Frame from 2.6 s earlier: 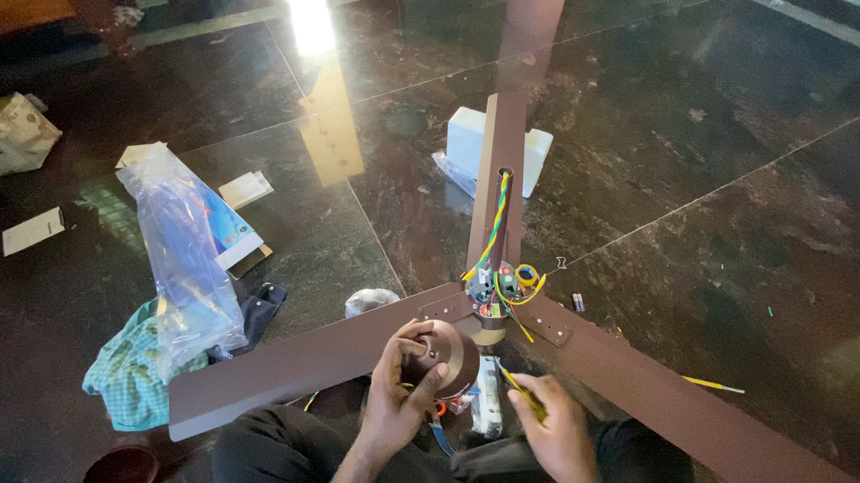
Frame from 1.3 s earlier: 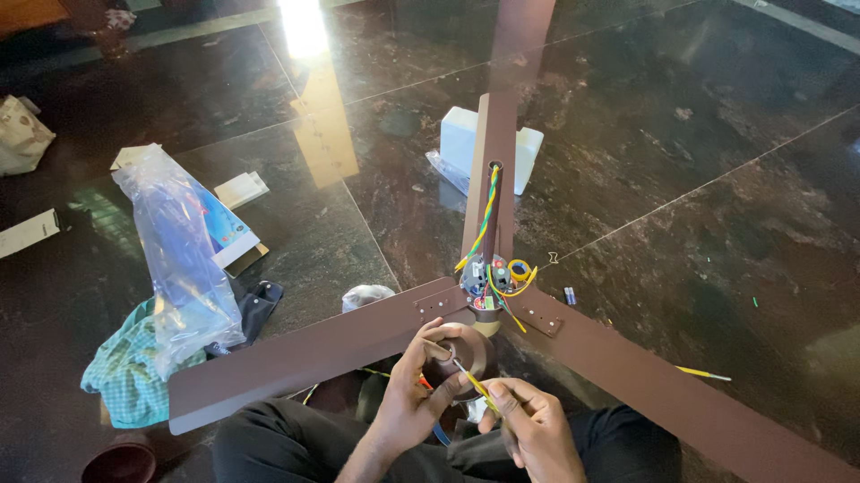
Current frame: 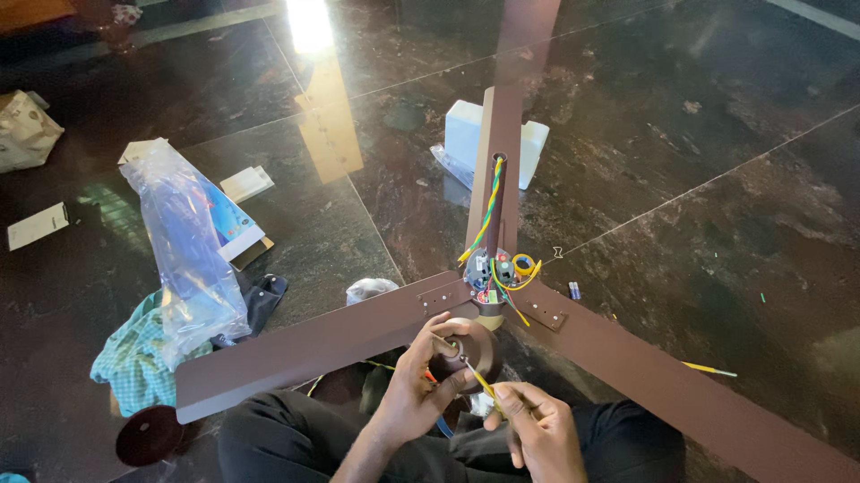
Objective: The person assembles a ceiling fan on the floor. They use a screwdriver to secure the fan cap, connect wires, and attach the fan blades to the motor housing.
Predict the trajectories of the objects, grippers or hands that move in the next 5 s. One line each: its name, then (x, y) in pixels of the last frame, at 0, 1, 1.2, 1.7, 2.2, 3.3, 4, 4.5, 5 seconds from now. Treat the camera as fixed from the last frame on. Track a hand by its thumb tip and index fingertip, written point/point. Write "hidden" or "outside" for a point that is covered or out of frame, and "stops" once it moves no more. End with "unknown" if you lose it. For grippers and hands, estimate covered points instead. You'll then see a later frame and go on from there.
brown fan canopy cap: (464, 356) (462, 354) (462, 354) (463, 354) (463, 354) (463, 354) (484, 373) (489, 375) (492, 373)
yellow-handled screwdriver: (485, 386) (491, 394) (491, 394) (488, 386) (494, 394) (497, 393) (523, 402) (544, 413) (532, 405)
right hand: (504, 390)/(486, 395) (503, 387)/(487, 397) (504, 385)/(486, 396) (491, 392)/(489, 389) (506, 385)/(490, 402) (491, 395)/(492, 389) (521, 414)/(523, 392) (529, 410)/(539, 395) (518, 402)/(530, 385)

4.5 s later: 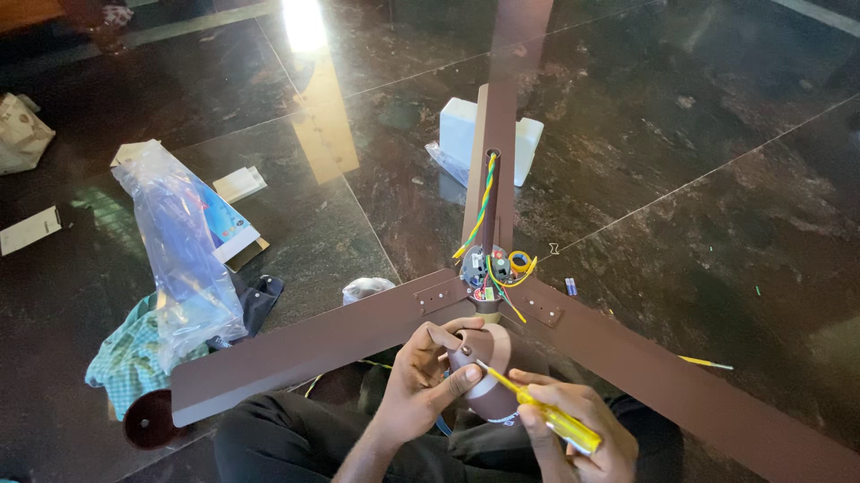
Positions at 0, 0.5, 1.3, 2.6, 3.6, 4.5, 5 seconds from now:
brown fan canopy cap: (485, 372) (488, 370) (485, 368) (448, 370) (484, 349) stops
yellow-handled screwdriver: (540, 408) (528, 401) (524, 402) hidden (527, 372) (524, 376) (521, 376)
left hand: (474, 370)/(459, 350) (479, 375)/(464, 354) (483, 376)/(465, 352) (445, 376)/(427, 363) (479, 361)/(459, 339) stops
right hand: (526, 406)/(535, 390) (515, 398)/(527, 381) (509, 396)/(523, 379) (439, 464)/(438, 447) (561, 399)/(568, 369) (522, 386)/(531, 370) (516, 392)/(525, 363)

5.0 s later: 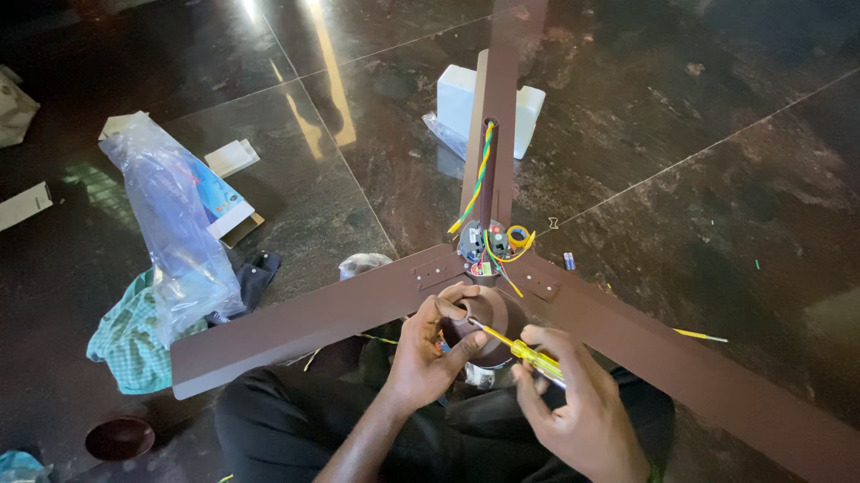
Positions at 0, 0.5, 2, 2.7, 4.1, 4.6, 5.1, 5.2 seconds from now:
yellow-handled screwdriver: (524, 353) (532, 354) (531, 364) (533, 363) (519, 359) (522, 357) (562, 349) (552, 345)
right hand: (518, 369)/(528, 340) (531, 365)/(535, 350) (526, 367)/(531, 353) (536, 361)/(536, 353) (531, 396)/(517, 365) (541, 383)/(525, 360) (499, 370)/(541, 331) (487, 370)/(532, 326)

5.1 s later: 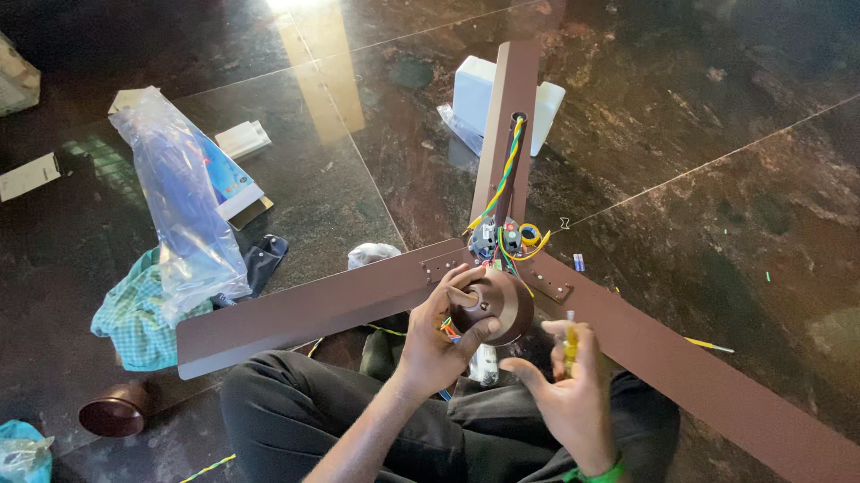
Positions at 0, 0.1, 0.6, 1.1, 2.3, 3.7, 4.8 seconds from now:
brown fan canopy cap: (492, 306) (492, 306) (488, 297) (497, 293) (514, 218) (535, 152) (527, 151)
yellow-handled screwdriver: (570, 343) (560, 339) (551, 331) (554, 320) (580, 272) (628, 192) (624, 182)
left hand: (496, 327)/(470, 306) (499, 329)/(471, 307) (517, 340)/(502, 301) (517, 347)/(494, 308) (466, 134)/(501, 159) (504, 161)/(524, 140) (504, 144)/(521, 126)
right hand: (506, 361)/(550, 325) (494, 361)/(541, 320) (487, 347)/(538, 318) (490, 336)/(537, 311) (482, 263)/(555, 244) (503, 214)/(595, 178) (501, 218)/(588, 172)

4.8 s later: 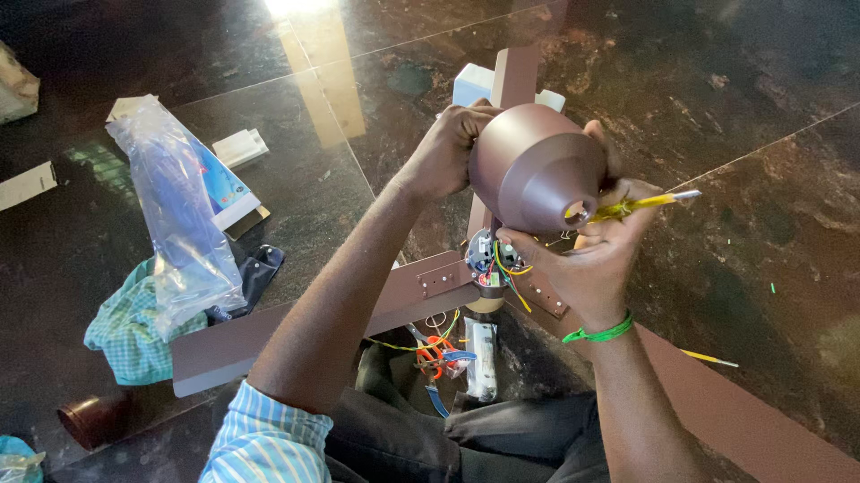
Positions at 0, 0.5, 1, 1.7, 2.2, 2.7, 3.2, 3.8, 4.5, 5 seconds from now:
brown fan canopy cap: (536, 170) (534, 158) (531, 146) (520, 166) (513, 164) (514, 166) (506, 173) (515, 172) (507, 184) (513, 173)
yellow-handled screwdriver: (637, 205) (635, 180) (607, 153) (579, 141) (569, 131) (573, 137) (569, 143) (492, 353) (503, 356) (517, 360)
left hand: (512, 160)/(529, 142) (513, 147)/(523, 137) (481, 89)/(486, 56) (543, 105)/(541, 97) (515, 109)/(527, 89) (526, 102)/(524, 89) (512, 141)/(518, 120) (522, 135)/(533, 114) (518, 166)/(517, 123) (548, 210)/(509, 125)
right hand: (507, 238)/(600, 194) (514, 225)/(605, 160) (502, 186)/(585, 143) (499, 185)/(554, 152) (485, 182)/(548, 154) (492, 185)/(542, 145) (488, 188)/(552, 154) (504, 368)/(497, 352) (477, 313)/(485, 314) (486, 247)/(489, 246)

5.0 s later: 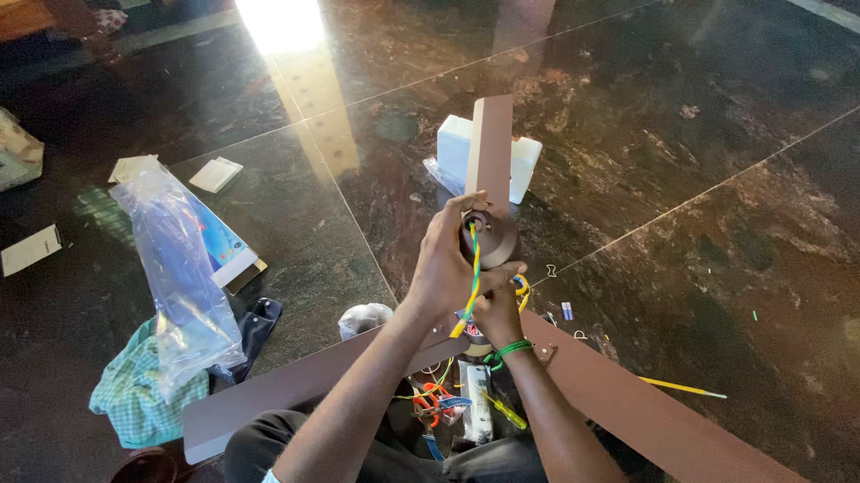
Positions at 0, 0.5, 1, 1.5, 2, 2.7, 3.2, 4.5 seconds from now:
brown fan canopy cap: (486, 237) (481, 231) (487, 245) (484, 249) (487, 266) (484, 278) (487, 285) (483, 296)
left hand: (520, 270)/(479, 195) (513, 251)/(469, 199) (514, 268)/(476, 214) (515, 274)/(477, 221) (493, 250)/(488, 241) (492, 259)/(491, 251) (490, 259)/(488, 249) (484, 261)/(484, 243)
right hand: (474, 290)/(476, 288) (478, 290)/(488, 297) (478, 291)/(474, 276) (464, 319)/(520, 243) (466, 290)/(493, 231) (486, 293)/(508, 243) (520, 310)/(522, 301) (522, 308)/(524, 295)

